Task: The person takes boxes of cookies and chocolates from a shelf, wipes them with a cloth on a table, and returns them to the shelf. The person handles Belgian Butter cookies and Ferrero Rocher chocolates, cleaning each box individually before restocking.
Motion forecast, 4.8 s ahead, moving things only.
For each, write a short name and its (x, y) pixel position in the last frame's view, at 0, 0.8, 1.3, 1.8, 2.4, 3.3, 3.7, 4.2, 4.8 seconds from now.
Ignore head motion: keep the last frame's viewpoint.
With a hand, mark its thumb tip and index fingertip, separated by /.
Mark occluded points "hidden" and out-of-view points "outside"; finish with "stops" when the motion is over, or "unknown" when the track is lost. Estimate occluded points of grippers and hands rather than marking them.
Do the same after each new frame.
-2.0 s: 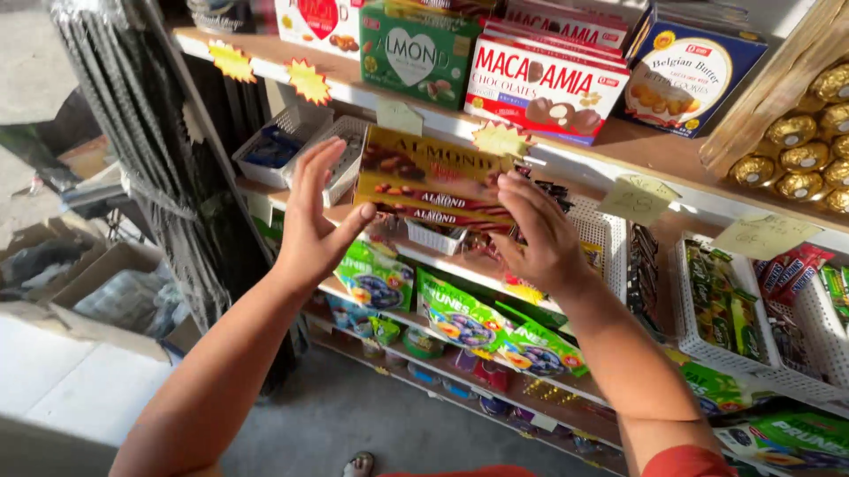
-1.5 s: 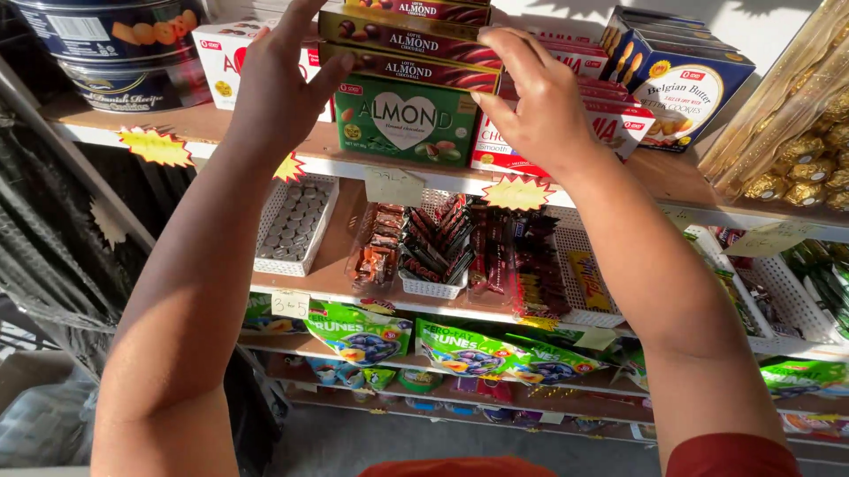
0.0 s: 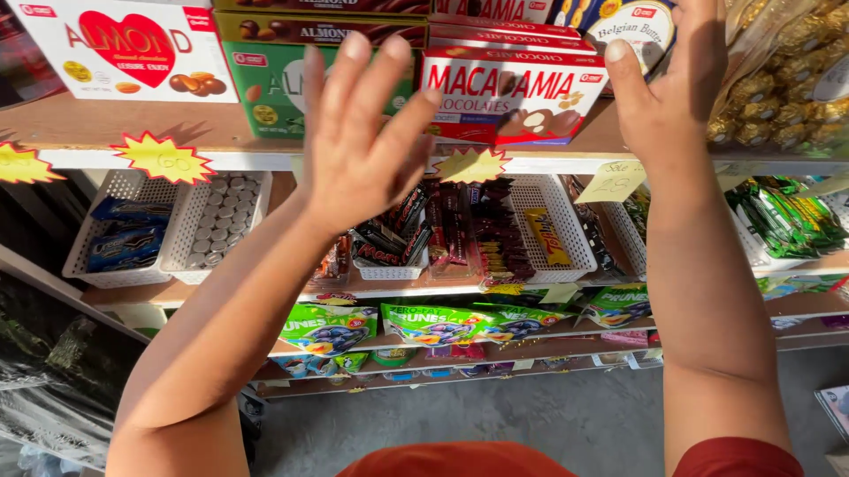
blue Belgian Butter cookie box: (634, 40) (634, 40) (634, 40) (535, 42) (532, 37) outside outside outside (658, 212)
blue Belgian Butter cookie box: hidden hidden hidden hidden hidden hidden hidden outside (730, 99)
right hand: (610, 51)/outside (649, 83)/(716, 18) (579, 76)/outside (529, 27)/outside (512, 30)/outside outside outside outside (694, 256)/outside

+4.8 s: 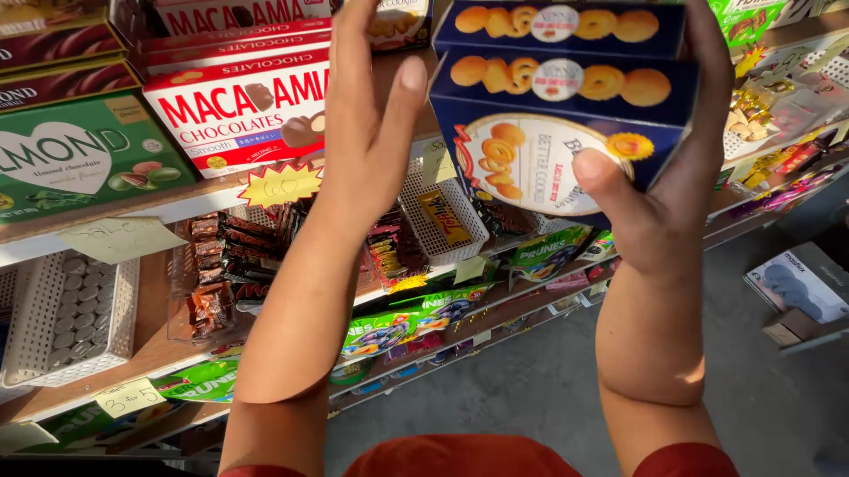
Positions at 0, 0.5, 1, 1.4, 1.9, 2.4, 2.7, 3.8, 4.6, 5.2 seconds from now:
blue Belgian Butter cookie box: (554, 148) (564, 412) outside outside outside outside outside outside outside outside
blue Belgian Butter cookie box: (562, 27) (502, 395) outside outside outside outside outside outside outside outside
left hand: (418, 63)/outside (518, 384)/(523, 361) outside outside outside outside outside outside outside outside
right hand: (574, 161)/(664, 47) (599, 391)/(570, 376) outside outside outside outside outside outside outside outside

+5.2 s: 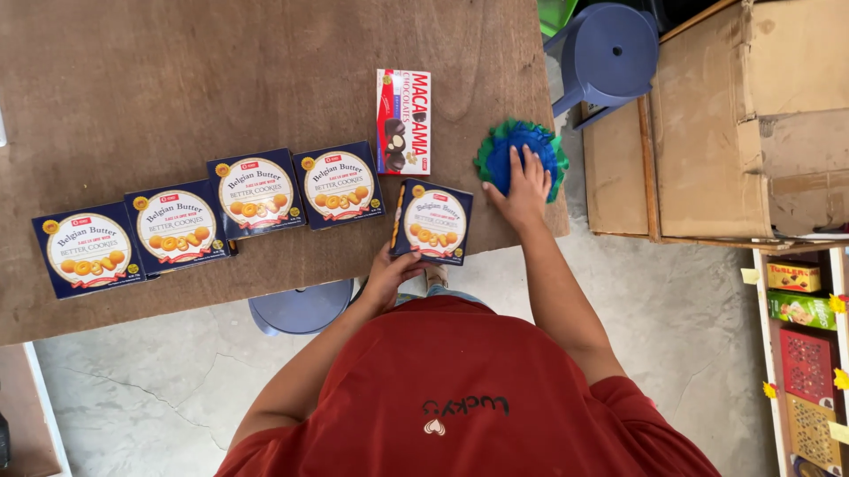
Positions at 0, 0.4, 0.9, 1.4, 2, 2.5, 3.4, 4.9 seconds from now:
blue Belgian Butter cookie box: (434, 223) (458, 205) (446, 224) (436, 224) (456, 209) (461, 226) (443, 230) (440, 210)
round blue cloth with green fringe: (521, 160) (530, 188) (478, 203) (461, 214) (486, 217) (525, 209) (467, 220) (467, 219)
left hand: (413, 252)/(411, 240) (430, 230)/(409, 198) (426, 237)/(421, 211) (415, 237)/(414, 226) (428, 233)/(422, 206) (445, 238)/(439, 213) (442, 249)/(440, 221) (439, 214)/(433, 191)
right hand: (488, 186)/(510, 144) (516, 209)/(520, 192) (443, 217)/(456, 177) (431, 243)/(439, 202) (482, 223)/(506, 201) (524, 213)/(529, 199) (463, 224)/(465, 199) (448, 221)/(459, 180)

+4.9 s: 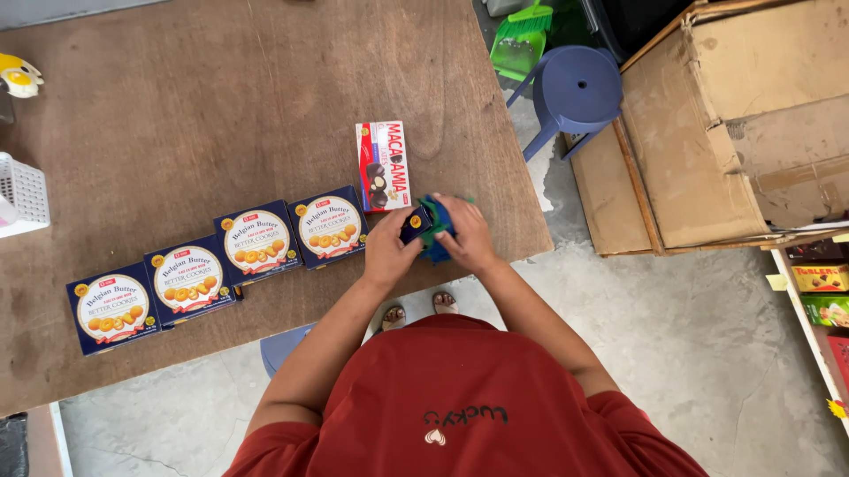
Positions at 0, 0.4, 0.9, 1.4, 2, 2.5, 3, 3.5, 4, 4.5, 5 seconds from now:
blue Belgian Butter cookie box: (422, 225) (430, 232) (427, 227) (441, 230) (433, 244) (391, 266) (419, 236) (448, 216) (433, 230) stops
round blue cloth with green fringe: (444, 228) (460, 252) (457, 211) (466, 214) (460, 239) (432, 246) (481, 246) (499, 234) (400, 239) (390, 262) (425, 225)
left hand: (422, 230)/(415, 209) (420, 243)/(409, 221) (425, 236)/(413, 215) (436, 252)/(434, 217) (427, 261)/(418, 239) (398, 270)/(397, 260) (415, 259)/(402, 241) (425, 240)/(400, 213) (334, 254)/(309, 238) (339, 258)/(319, 245) (346, 263)/(335, 238)
right hand: (431, 235)/(436, 197) (462, 244)/(467, 219) (459, 220)/(460, 193) (470, 222)/(467, 194) (465, 233)/(463, 215) (398, 271)/(389, 239) (484, 224)/(482, 218) (521, 215)/(511, 206) (416, 214)/(405, 207) (389, 244)/(389, 224) (431, 219)/(449, 196)

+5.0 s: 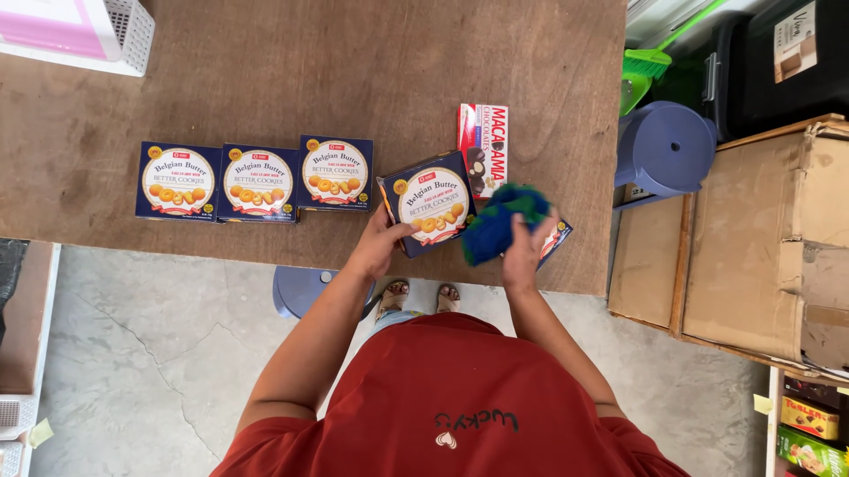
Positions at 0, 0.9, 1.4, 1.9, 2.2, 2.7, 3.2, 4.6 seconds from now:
blue Belgian Butter cookie box: (430, 203) (476, 219) (464, 258) (457, 264) (457, 271) (500, 222) (469, 256) (464, 236)
round blue cloth with green fringe: (503, 223) (484, 239) (484, 254) (483, 259) (484, 287) (493, 258) (492, 252) (489, 231)
left hand: (414, 230)/(409, 201) (452, 244)/(446, 218) (452, 275)/(451, 249) (448, 253)/(437, 238) (457, 269)/(441, 247) (466, 248)/(459, 224) (461, 258)/(462, 227) (457, 245)/(460, 226)
right hand: (513, 219)/(537, 204) (473, 252)/(490, 214) (477, 257)/(478, 232) (489, 253)/(495, 226) (475, 271)/(485, 230) (537, 237)/(516, 227) (464, 278)/(473, 235) (452, 251)/(449, 209)

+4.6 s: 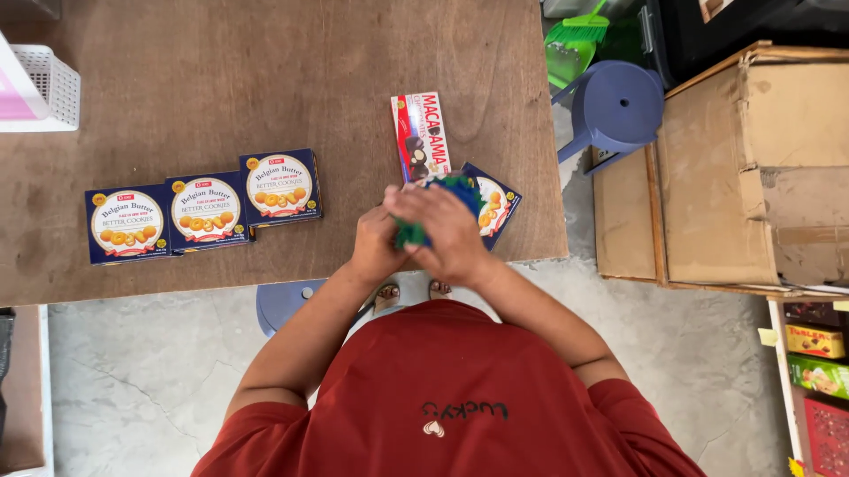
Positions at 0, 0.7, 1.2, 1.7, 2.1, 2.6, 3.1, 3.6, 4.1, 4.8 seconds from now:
blue Belgian Butter cookie box: (418, 223) (432, 207) (418, 192) (400, 179) (404, 180) (424, 204) (432, 185) (382, 162) (397, 155) (523, 182)
round blue cloth with green fringe: (439, 212) (477, 171) (475, 177) (468, 185) (432, 248) (487, 218) (449, 196) (435, 191) (409, 199) (409, 199)
left hand: (420, 235)/(417, 215) (426, 233)/(411, 205) (388, 197)/(381, 187) (362, 189)/(356, 179) (363, 185)/(373, 171) (399, 209)/(395, 196) (417, 220)/(400, 186) (357, 189)/(351, 174) (378, 189)/(366, 172) (440, 218)/(426, 194)
right hand: (408, 239)/(396, 199) (466, 178)/(459, 149) (427, 216)/(436, 159) (431, 212)/(426, 169) (482, 195)/(431, 184) (469, 197)/(465, 192) (423, 223)/(434, 166) (414, 222)/(408, 190) (449, 189)/(443, 169) (555, 197)/(557, 179)

